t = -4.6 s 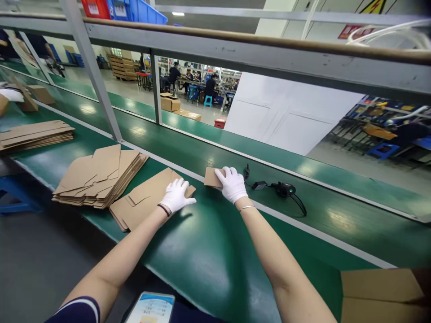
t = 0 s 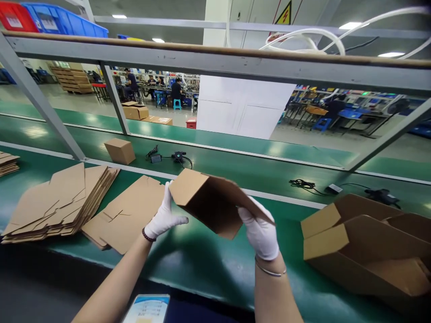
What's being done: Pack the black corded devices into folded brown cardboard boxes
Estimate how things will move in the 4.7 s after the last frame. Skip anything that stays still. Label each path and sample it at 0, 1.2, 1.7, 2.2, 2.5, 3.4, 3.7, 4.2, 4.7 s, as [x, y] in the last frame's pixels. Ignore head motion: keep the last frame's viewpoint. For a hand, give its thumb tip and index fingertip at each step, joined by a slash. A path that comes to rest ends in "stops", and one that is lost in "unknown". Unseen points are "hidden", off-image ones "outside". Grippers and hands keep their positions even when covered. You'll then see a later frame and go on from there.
brown cardboard folding box: [215, 204] [192, 194] stops
black corded device: [364, 193] [364, 193] [364, 193] [303, 159] [291, 188] [280, 204] [279, 207] [279, 191] [286, 184]
left hand: [187, 217]/[167, 182] [226, 285]/[239, 265] unknown
right hand: [239, 208]/[234, 195] [267, 198]/[270, 197] [281, 187]/[291, 184] [268, 187]/[267, 188] [257, 225]/[258, 228] [272, 233]/[266, 227] [272, 233]/[264, 225] [282, 191]/[286, 192] [292, 180]/[284, 188]

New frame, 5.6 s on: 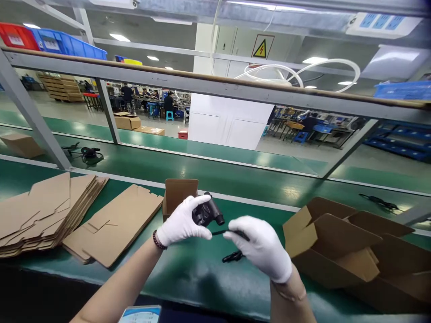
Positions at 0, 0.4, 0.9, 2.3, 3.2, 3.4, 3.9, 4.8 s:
black corded device: [210, 215] [210, 223] [198, 209] [227, 250] [217, 217] [207, 209] [194, 208] [180, 210]
left hand: [215, 238]/[210, 197] [213, 244]/[205, 193] [204, 220]/[179, 188] [230, 247]/[240, 238] [229, 195]/[222, 197] [205, 185]/[202, 180] [181, 232]/[186, 219] [178, 228]/[178, 222]
right hand: [228, 233]/[229, 231] [220, 205]/[219, 207] [197, 217]/[202, 198] [238, 249]/[246, 252] [232, 224]/[227, 214] [204, 212]/[205, 200] [193, 198]/[197, 194] [184, 206]/[186, 208]

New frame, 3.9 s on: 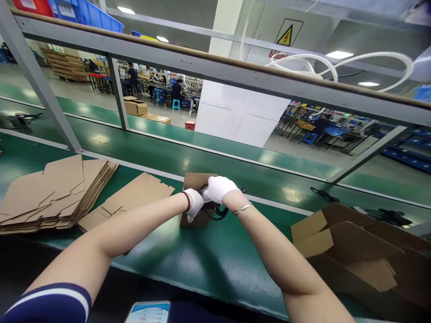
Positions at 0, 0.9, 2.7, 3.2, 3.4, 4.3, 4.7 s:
black corded device: [211, 203] [198, 206] [187, 204] [185, 208] [184, 209] hidden hidden
left hand: [195, 225]/[199, 213] [192, 221]/[192, 215] [190, 220]/[185, 219] [177, 206]/[179, 205] [181, 220]/[183, 204] [192, 206]/[186, 193] [189, 212]/[188, 205]
right hand: [208, 193]/[212, 189] [199, 200]/[201, 202] [193, 212]/[193, 213] [188, 216]/[189, 212] [188, 212]/[189, 210] [205, 211]/[200, 201] [204, 215]/[199, 203]

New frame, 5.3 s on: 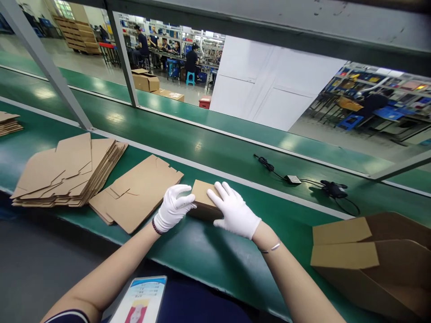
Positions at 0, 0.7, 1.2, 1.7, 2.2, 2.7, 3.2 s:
brown cardboard folding box: [205, 201] [207, 148] [196, 147] stops
brown cardboard folding box: [139, 192] [133, 193] [138, 183] [245, 236] outside hidden hidden
left hand: [193, 203]/[194, 198] [184, 183]/[181, 176] [186, 159]/[185, 150] [220, 159]/[191, 127] [243, 196]/[231, 198] [247, 209]/[244, 201] [233, 213]/[242, 220]
right hand: [215, 224]/[209, 193] [216, 157]/[213, 145] [203, 167]/[209, 156] [257, 231]/[247, 186] [312, 229]/[305, 193] [280, 226]/[275, 216] [278, 229]/[272, 236]

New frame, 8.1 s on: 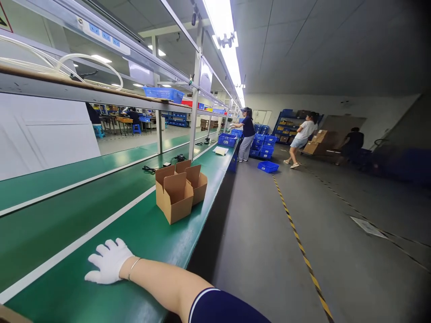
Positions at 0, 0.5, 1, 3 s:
black corded device: [168, 163] [168, 163] [168, 163] [141, 193]
right hand: [82, 279]/[89, 261] [88, 272]/[93, 252] [134, 216]/[142, 205] [116, 215]/[117, 216]

